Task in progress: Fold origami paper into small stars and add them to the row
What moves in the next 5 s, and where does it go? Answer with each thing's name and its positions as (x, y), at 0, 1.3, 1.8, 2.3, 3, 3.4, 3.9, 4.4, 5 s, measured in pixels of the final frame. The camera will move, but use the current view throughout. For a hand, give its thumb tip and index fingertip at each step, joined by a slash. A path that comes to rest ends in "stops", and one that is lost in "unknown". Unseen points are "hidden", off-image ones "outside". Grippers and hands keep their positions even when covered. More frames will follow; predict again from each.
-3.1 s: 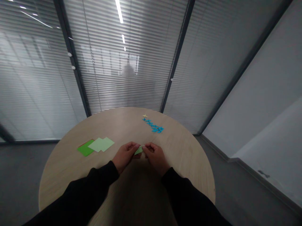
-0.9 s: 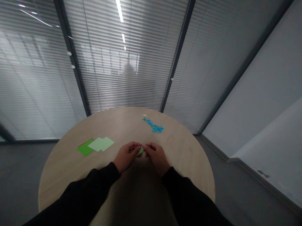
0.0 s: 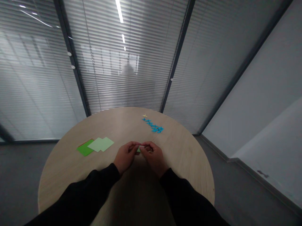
small folded light green origami paper: (139, 149) (140, 148) (141, 151) (141, 152) (143, 154) (142, 153) (140, 149) stops
left hand: (140, 145)/(141, 146) (140, 145)/(140, 150) (143, 149)/(142, 154) (143, 151)/(142, 154) (144, 154)/(143, 157) (143, 153)/(143, 154) (142, 150)/(140, 150) stops
right hand: (141, 147)/(142, 146) (141, 152)/(141, 145) (141, 153)/(143, 154) (141, 153)/(144, 152) (141, 158)/(139, 158) (144, 156)/(142, 155) (143, 150)/(143, 150) (143, 151)/(142, 152) (142, 151)/(142, 153)

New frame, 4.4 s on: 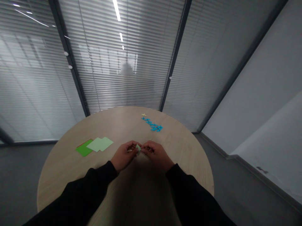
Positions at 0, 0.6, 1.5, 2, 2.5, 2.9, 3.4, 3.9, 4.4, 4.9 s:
small folded light green origami paper: (138, 148) (138, 148) (139, 149) (139, 148) (142, 144) (143, 143) (143, 143) (143, 143) (144, 143) (143, 146)
right hand: (142, 150)/(141, 151) (141, 150)/(141, 152) (142, 149)/(141, 149) (141, 147)/(142, 150) (143, 144)/(144, 147) (143, 144)/(144, 146) (143, 144)/(145, 148) (143, 144)/(146, 147) (144, 143)/(144, 145) (142, 146)/(144, 147)

